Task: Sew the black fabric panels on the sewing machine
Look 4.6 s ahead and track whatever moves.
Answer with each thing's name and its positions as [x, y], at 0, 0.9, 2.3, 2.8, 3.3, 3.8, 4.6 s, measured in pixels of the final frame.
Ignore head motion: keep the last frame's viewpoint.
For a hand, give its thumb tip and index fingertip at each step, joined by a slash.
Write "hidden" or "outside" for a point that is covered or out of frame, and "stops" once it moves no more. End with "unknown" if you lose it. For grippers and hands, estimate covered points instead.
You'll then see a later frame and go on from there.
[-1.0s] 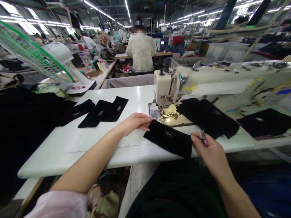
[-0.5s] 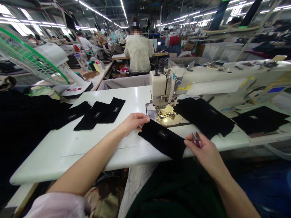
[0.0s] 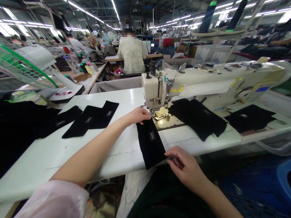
black fabric panel with label: [151, 142] [150, 138] [150, 137] [150, 131] [148, 125] [146, 116] [141, 104]
pink-handled thread snips: [176, 160] [169, 157] [168, 155] [169, 158] [167, 149] [163, 135] [205, 126]
left hand: [151, 118]/[149, 120] [150, 115]/[147, 118] [150, 114]/[147, 116] [155, 158]/[162, 152] [157, 150]/[159, 144] [154, 137]/[156, 132] [151, 119]/[153, 117]
right hand: [170, 160]/[166, 157] [169, 155]/[163, 156] [167, 153]/[163, 155] [169, 155]/[163, 155] [165, 147]/[161, 146] [161, 134]/[158, 133] [198, 125]/[203, 117]

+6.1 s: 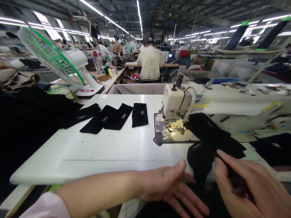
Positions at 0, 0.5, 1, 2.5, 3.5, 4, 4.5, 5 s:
black fabric panel with label: [201, 159] [181, 154] [178, 154] [175, 149] [176, 155] [168, 154] [167, 152] [165, 150]
pink-handled thread snips: [236, 180] [206, 200] [209, 163] [216, 158] [218, 158] [205, 166] [196, 183] [186, 180]
left hand: [182, 158]/[206, 190] [176, 142]/[174, 137] [170, 145]/[166, 132] [157, 134]/[154, 132] [156, 133]/[156, 135] [158, 127]/[156, 130] [164, 127]/[163, 130] [164, 126]/[163, 128]
right hand: [211, 173]/[218, 154] [187, 183]/[188, 167] [191, 159]/[190, 158] [198, 156]/[198, 144] [199, 151]/[199, 153] [191, 162]/[193, 166] [181, 174]/[179, 171] [186, 178]/[177, 176]

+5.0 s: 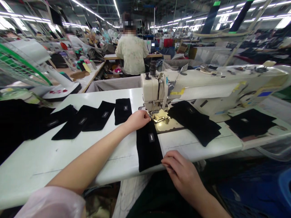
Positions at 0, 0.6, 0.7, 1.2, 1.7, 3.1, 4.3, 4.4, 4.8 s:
black fabric panel with label: [149, 144] [148, 141] [148, 141] [148, 141] [148, 140] [149, 133] [148, 135] stops
pink-handled thread snips: [170, 167] [166, 163] [165, 163] [165, 163] [165, 160] [167, 179] [170, 168] [169, 171] [167, 174]
left hand: [148, 119]/[147, 122] [148, 118]/[146, 121] [148, 118]/[146, 121] [149, 117]/[145, 121] [149, 116]/[145, 119] [157, 154]/[161, 155] [154, 160]/[162, 156] [153, 160]/[161, 157] [150, 163]/[159, 158]
right hand: [170, 165]/[162, 165] [170, 164]/[161, 162] [170, 164]/[161, 162] [169, 165]/[160, 162] [169, 162]/[161, 160] [162, 163]/[157, 170] [170, 163]/[163, 159] [169, 163]/[161, 158] [164, 163]/[159, 157]

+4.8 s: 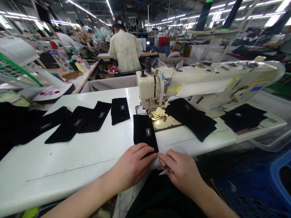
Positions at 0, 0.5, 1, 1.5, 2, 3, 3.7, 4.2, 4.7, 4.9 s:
black fabric panel with label: [145, 133] [145, 133] [144, 129] [143, 123] [141, 116] [137, 103] [134, 105] [126, 114] [124, 111] [124, 111]
black fabric panel with label: [189, 116] [189, 116] [189, 116] [189, 116] [189, 116] [189, 116] [188, 114] [190, 119] [186, 121] [189, 119]
pink-handled thread snips: [166, 171] [165, 169] [163, 158] [160, 149] [156, 137] [158, 140] [201, 129] [208, 124] [210, 125] [211, 123]
left hand: [149, 162]/[158, 156] [144, 162]/[158, 155] [148, 156]/[158, 151] [148, 146]/[157, 142] [147, 136]/[154, 133] [143, 119]/[149, 118] [141, 120]/[146, 116] [123, 131]/[132, 127] [161, 142]/[165, 153] [174, 135]/[176, 144]
right hand: [164, 161]/[158, 155] [162, 159]/[158, 155] [161, 152]/[159, 153] [159, 143]/[157, 144] [156, 134]/[155, 134] [159, 136]/[157, 137] [195, 127]/[197, 124] [199, 122]/[206, 124] [198, 119]/[200, 120] [202, 119]/[203, 120]

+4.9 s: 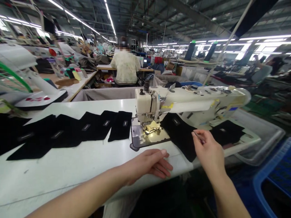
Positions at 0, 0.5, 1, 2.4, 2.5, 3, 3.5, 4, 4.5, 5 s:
black fabric panel with label: [181, 133] [181, 146] [158, 159] [142, 159] [141, 158] [140, 154] [140, 154] [140, 153] [141, 154] [140, 144]
pink-handled thread snips: [200, 137] [215, 153] [195, 160] [170, 180] [169, 183] [161, 181] [160, 179] [159, 178] [161, 186] [161, 178]
left hand: [168, 150]/[169, 158] [171, 140]/[175, 147] [145, 146]/[143, 142] [141, 133]/[142, 135] [141, 133]/[141, 135] [140, 130]/[138, 132] [141, 130]/[138, 132] [141, 129]/[138, 131] [142, 140]/[142, 138] [144, 177]/[151, 168]
right hand: [193, 134]/[194, 135] [194, 145]/[194, 144] [181, 159]/[180, 155] [160, 178]/[157, 176] [160, 179]/[157, 178] [162, 177]/[155, 178] [160, 177]/[154, 178] [160, 176]/[155, 177] [161, 178]/[153, 176] [159, 175]/[151, 172]

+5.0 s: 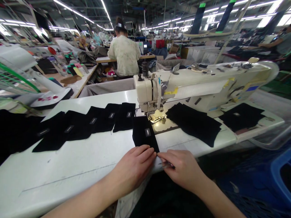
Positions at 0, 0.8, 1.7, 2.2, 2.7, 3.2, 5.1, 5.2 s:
black fabric panel with label: [125, 116] [125, 116] [125, 116] [125, 116] [125, 116] [125, 116] [87, 152] [87, 147]
black fabric panel with label: [145, 134] [142, 122] [137, 112] [135, 107] [136, 108] [132, 111] [119, 159] [115, 156]
pink-handled thread snips: [167, 164] [159, 142] [152, 131] [155, 135] [156, 135] [158, 137] [135, 130] [135, 128]
left hand: [151, 163]/[157, 156] [150, 145]/[154, 140] [146, 129]/[149, 126] [144, 123]/[148, 121] [144, 123]/[147, 123] [143, 127]/[145, 121] [84, 185]/[85, 166] [77, 174]/[79, 153]
right hand: [166, 161]/[158, 159] [159, 142]/[153, 140] [154, 131]/[151, 127] [156, 134]/[152, 130] [157, 135]/[152, 131] [157, 137]/[155, 134] [129, 137]/[134, 135] [131, 133]/[135, 132]

